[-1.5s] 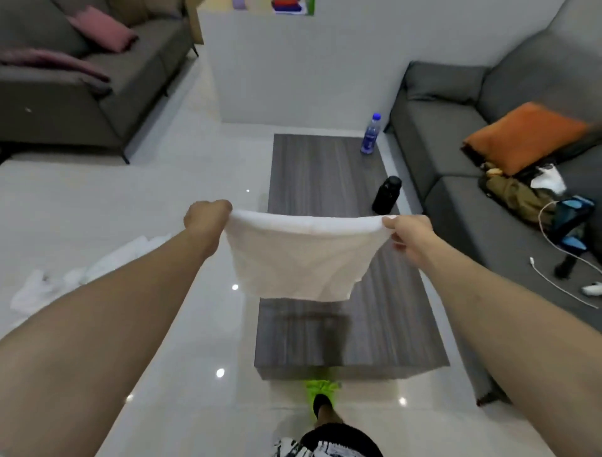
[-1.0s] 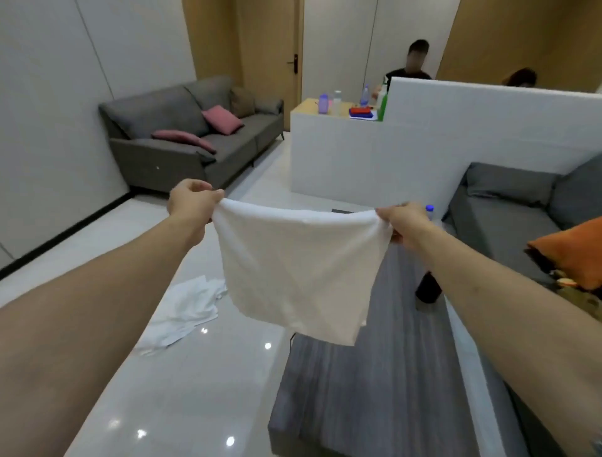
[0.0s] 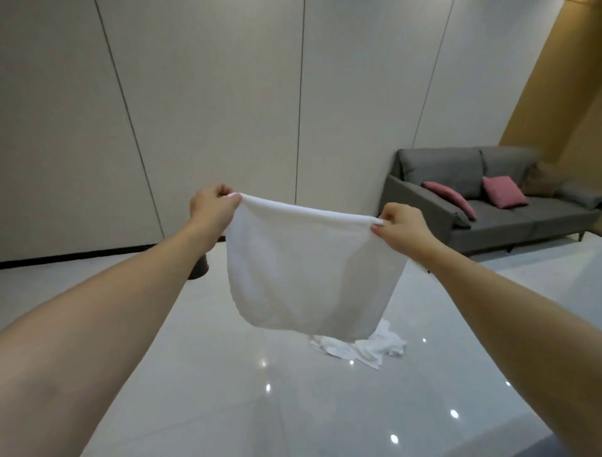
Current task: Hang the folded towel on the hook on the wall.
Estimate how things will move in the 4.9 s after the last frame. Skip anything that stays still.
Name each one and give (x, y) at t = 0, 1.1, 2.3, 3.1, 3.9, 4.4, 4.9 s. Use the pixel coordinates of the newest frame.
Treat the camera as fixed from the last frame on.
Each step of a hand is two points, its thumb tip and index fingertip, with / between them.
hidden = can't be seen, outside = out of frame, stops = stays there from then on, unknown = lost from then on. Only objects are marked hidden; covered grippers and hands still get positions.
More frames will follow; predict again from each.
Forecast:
white towel: (310, 269) outside outside outside outside outside outside
left hand: (237, 195)/(235, 202) outside outside outside outside outside outside
right hand: (375, 226)/(381, 229) outside outside outside outside outside outside

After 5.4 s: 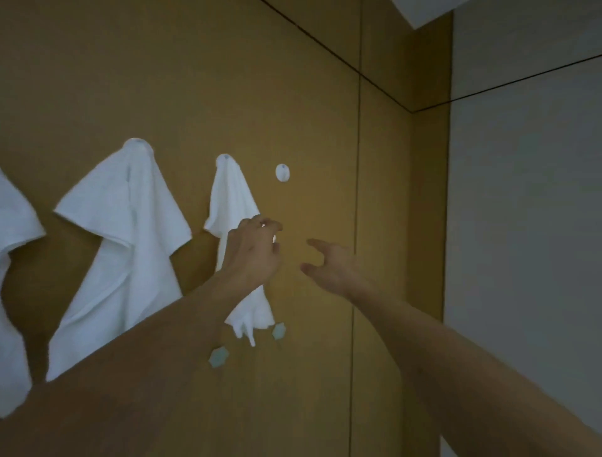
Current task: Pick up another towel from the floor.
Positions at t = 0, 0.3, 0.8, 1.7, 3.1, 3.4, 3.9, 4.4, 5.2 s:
left hand: (274, 241)/(278, 224) (449, 270)/(446, 246) unknown
right hand: (300, 265)/(308, 239) (482, 298)/(487, 259) unknown

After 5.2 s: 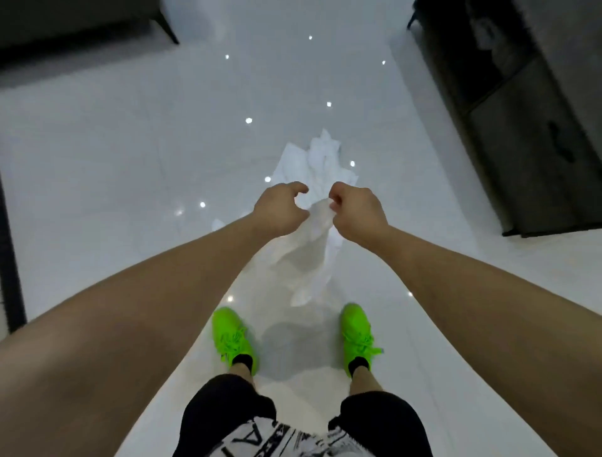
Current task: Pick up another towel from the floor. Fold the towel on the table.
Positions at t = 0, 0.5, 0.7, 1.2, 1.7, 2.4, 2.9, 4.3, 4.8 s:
white towel: (310, 253) outside outside outside outside outside outside outside outside
left hand: (308, 210)/(307, 186) outside unknown
right hand: (339, 206)/(334, 205) outside outside unknown

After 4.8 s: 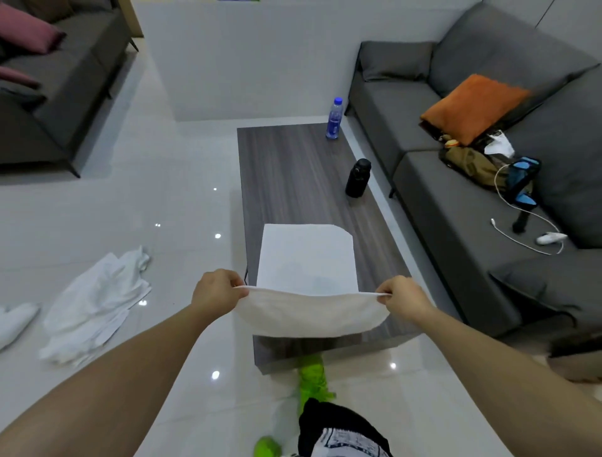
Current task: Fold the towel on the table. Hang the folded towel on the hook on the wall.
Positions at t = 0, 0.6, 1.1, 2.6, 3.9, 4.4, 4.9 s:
white towel: (309, 287) (318, 259) (312, 257) (314, 220) outside hidden hidden
left hand: (244, 288)/(244, 290) (266, 223)/(264, 227) (271, 258)/(266, 257) (235, 137)/(226, 145) unknown
right hand: (384, 296)/(377, 300) (373, 236)/(371, 240) (358, 257)/(359, 259) (394, 160)/(399, 164) outside unknown

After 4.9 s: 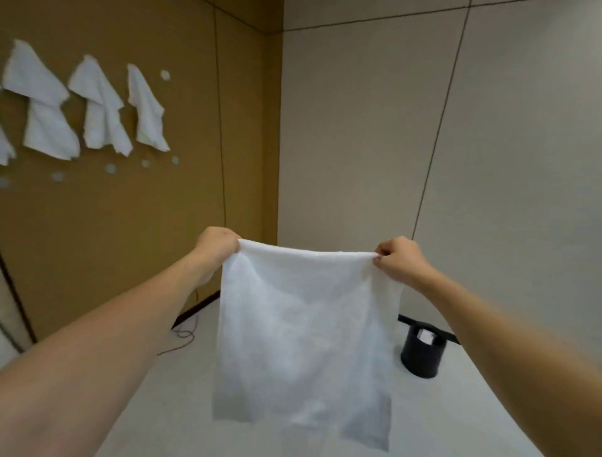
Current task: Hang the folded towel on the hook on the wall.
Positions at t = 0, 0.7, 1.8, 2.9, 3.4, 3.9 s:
white towel: (306, 339) (235, 200) (224, 144) (183, 112) (180, 113) (180, 121)
left hand: (233, 249)/(246, 244) (163, 150)/(166, 151) (204, 114)/(196, 118) (156, 72)/(160, 70) (163, 82)/(162, 83) (167, 97)/(164, 97)
right hand: (384, 261)/(378, 266) (265, 167)/(261, 170) (232, 123)/(235, 128) (187, 81)/(181, 77) (179, 87)/(173, 83) (174, 101)/(175, 102)

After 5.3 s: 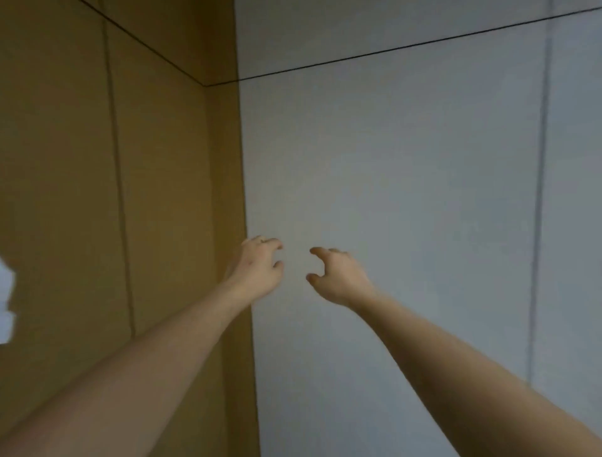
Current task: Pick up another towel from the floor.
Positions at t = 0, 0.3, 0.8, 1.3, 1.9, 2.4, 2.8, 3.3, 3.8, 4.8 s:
left hand: (281, 259)/(281, 244) (558, 322)/(542, 298) outside unknown
right hand: (308, 274)/(313, 247) (591, 342)/(586, 306) outside unknown

